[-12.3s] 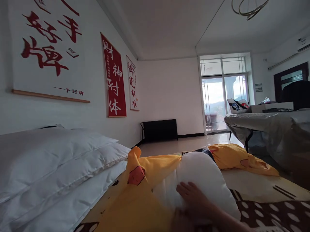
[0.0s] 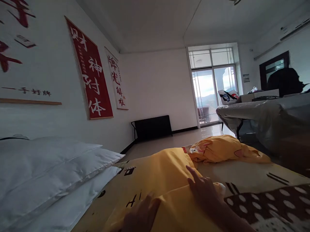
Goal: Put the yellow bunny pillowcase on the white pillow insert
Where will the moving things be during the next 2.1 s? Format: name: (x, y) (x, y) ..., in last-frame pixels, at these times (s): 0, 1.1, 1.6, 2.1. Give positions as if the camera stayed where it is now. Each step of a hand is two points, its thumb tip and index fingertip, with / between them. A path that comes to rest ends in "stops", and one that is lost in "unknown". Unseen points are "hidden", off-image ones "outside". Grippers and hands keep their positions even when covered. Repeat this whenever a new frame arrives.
yellow bunny pillowcase: (167, 187) (170, 203) (156, 173) (159, 175)
white pillow insert: (219, 189) hidden (182, 220) (182, 220)
right hand: (188, 184)/(186, 181) (226, 228)/(216, 223) (210, 134)/(209, 135) (197, 153)/(197, 155)

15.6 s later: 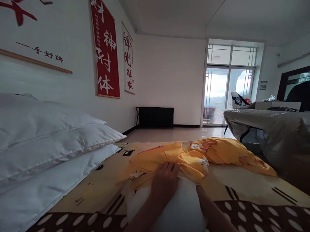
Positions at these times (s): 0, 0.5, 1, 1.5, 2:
yellow bunny pillowcase: (167, 161) (160, 154) (164, 143) (159, 137) (162, 142)
white pillow insert: (174, 203) (172, 194) (174, 175) (174, 167) (161, 172)
left hand: (173, 172)/(178, 170) (172, 164)/(178, 162) (179, 158)/(184, 159) (171, 141)/(172, 138) (196, 157)/(194, 160)

